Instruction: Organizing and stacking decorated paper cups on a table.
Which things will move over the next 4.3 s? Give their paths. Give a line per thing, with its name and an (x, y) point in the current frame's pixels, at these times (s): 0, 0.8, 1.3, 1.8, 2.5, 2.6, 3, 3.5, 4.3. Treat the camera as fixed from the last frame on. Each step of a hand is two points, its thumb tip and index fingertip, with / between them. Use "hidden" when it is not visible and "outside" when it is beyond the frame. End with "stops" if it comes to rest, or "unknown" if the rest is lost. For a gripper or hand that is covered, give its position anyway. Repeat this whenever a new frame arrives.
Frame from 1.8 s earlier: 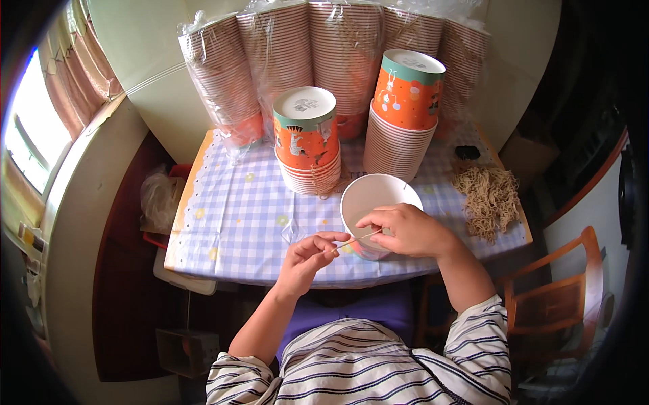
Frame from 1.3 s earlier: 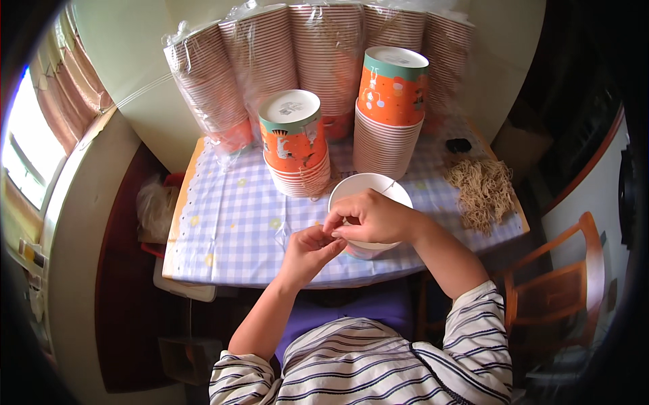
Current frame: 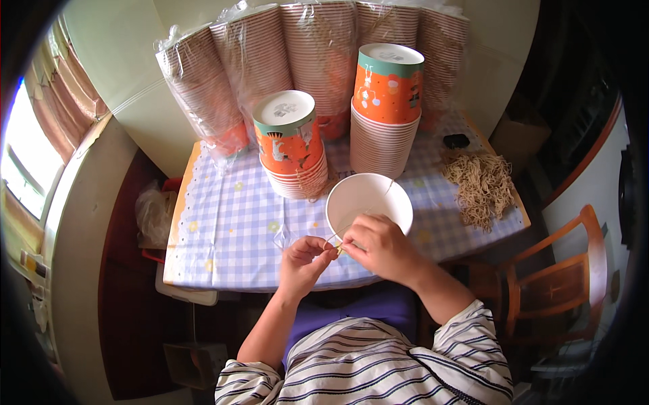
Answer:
piece of twine: (336, 243) (350, 230) (352, 227) (356, 223) (356, 223) (356, 223) (355, 224) (348, 222) (347, 221)
left hand: (332, 252)/(330, 247) (335, 261)/(332, 258) stops
right hand: (347, 249)/(350, 244) (347, 263)/(344, 257) (345, 260)/(341, 255) (348, 257)/(342, 256) stops

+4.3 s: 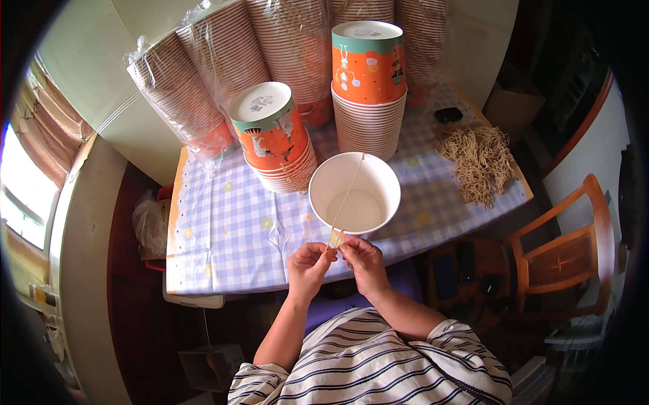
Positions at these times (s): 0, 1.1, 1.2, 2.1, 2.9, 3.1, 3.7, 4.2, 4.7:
piece of twine: (340, 211) (339, 211) (339, 211) (339, 212) (337, 213) (336, 215) (336, 222) (318, 227) (311, 239)
left hand: (329, 251)/(329, 249) (336, 252)/(334, 249) (336, 251)/(333, 250) (327, 250)/(326, 250) (328, 250)/(330, 250) (328, 252)/(328, 253) (324, 256)/(323, 261) (307, 253)/(305, 260) (309, 257)/(307, 259)
right hand: (343, 245)/(339, 247) (343, 247)/(341, 249) (342, 247)/(340, 249) (343, 248)/(341, 249) (347, 245)/(345, 247) (346, 245)/(341, 247) (345, 248)/(342, 248) (352, 236)/(348, 240) (358, 234)/(352, 240)

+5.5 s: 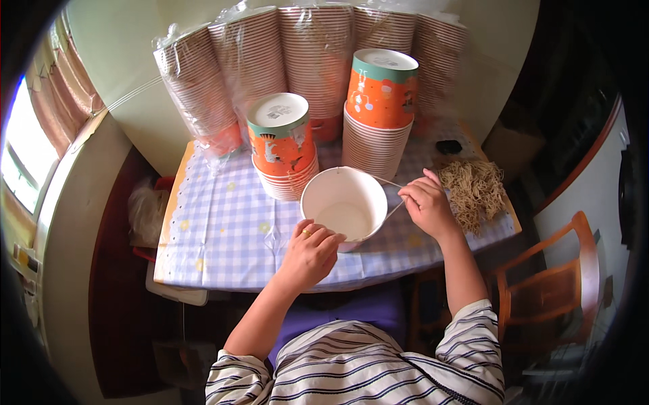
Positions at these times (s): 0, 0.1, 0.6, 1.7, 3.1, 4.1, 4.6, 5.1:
orange paper cup with white interior: (344, 207) (342, 207) (326, 209) stops
piece of twine: (390, 184) (390, 217) (356, 243) (340, 249) (345, 248) stops
left hand: (334, 249)/(343, 236) (331, 247)/(341, 238) (327, 247)/(338, 238) (332, 249)/(341, 236) (344, 251)/(356, 229) (340, 249)/(353, 226) stops
right hand: (404, 198)/(403, 196) (403, 209)/(402, 207) (361, 261)/(365, 255) (344, 252)/(344, 250) stops

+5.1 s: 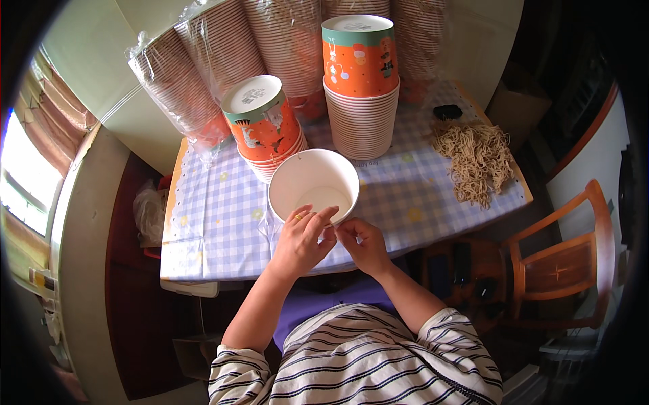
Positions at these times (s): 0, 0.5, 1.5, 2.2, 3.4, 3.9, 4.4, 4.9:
orange paper cup with white interior: (313, 190) (313, 190) (313, 191) (313, 190) (310, 197) (283, 212) (281, 204) (281, 201)
piece of twine: (335, 227) (333, 228) (336, 226) (335, 227) (363, 194) (333, 224) (322, 216) (318, 216)
left hand: (328, 229)/(336, 207) (327, 229)/(337, 202) (330, 228)/(338, 206) (333, 230)/(339, 205) (280, 235)/(294, 226) (316, 246)/(314, 230) (298, 243)/(297, 227) (319, 223)/(315, 215)
right hand: (337, 232)/(339, 231) (340, 234)/(340, 230) (341, 229)/(339, 226) (339, 231)/(339, 227) (377, 203)/(378, 199) (339, 226)/(337, 223) (321, 221)/(322, 215) (321, 218)/(323, 215)

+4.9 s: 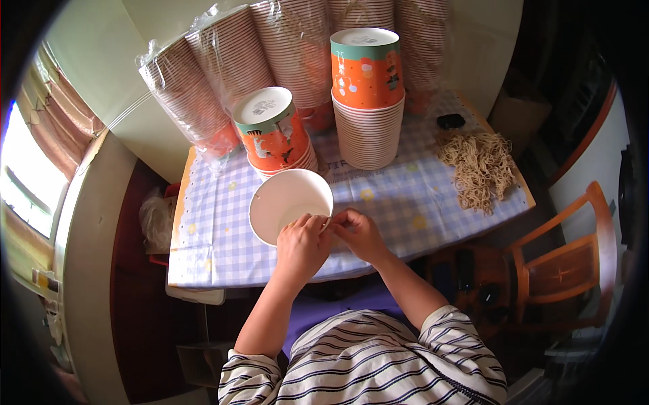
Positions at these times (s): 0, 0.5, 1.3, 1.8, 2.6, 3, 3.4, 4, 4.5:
orange paper cup with white interior: (291, 210) (293, 207) (294, 205) (295, 205) (298, 203) (297, 202) (297, 201) (320, 205) (329, 224)
left hand: (328, 231)/(324, 223) (328, 229)/(328, 216) (330, 227)/(330, 210) (329, 228)/(328, 210) (328, 230)/(327, 207) (329, 226)/(329, 206) (331, 224)/(331, 205) (366, 238)/(362, 209) (326, 251)/(321, 231)
right hand: (330, 226)/(332, 223) (332, 228)/(332, 224) (337, 222)/(333, 222) (334, 226)/(331, 224) (329, 232)/(331, 227) (330, 231)/(331, 224) (332, 231)/(333, 223) (373, 213)/(372, 212) (374, 236)/(379, 217)

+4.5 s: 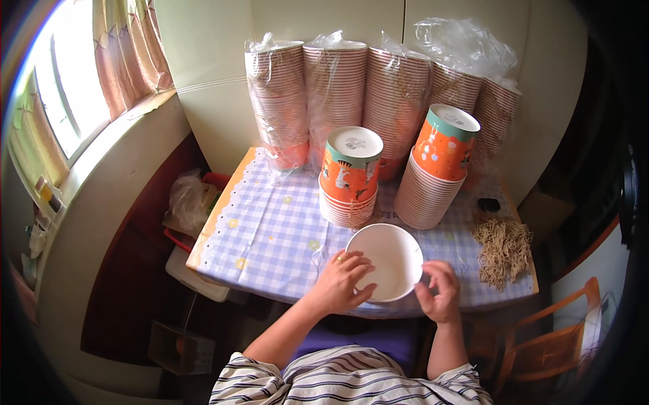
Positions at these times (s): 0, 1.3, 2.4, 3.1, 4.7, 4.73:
orange paper cup with white interior: (383, 262) (393, 250) (389, 245) stops
left hand: (372, 285)/(373, 266) (392, 299)/(405, 280) (385, 284)/(392, 277) (386, 284)/(391, 278) stops
right hand: (417, 283)/(426, 268) (390, 296)/(402, 289) (392, 287)/(397, 287) stops

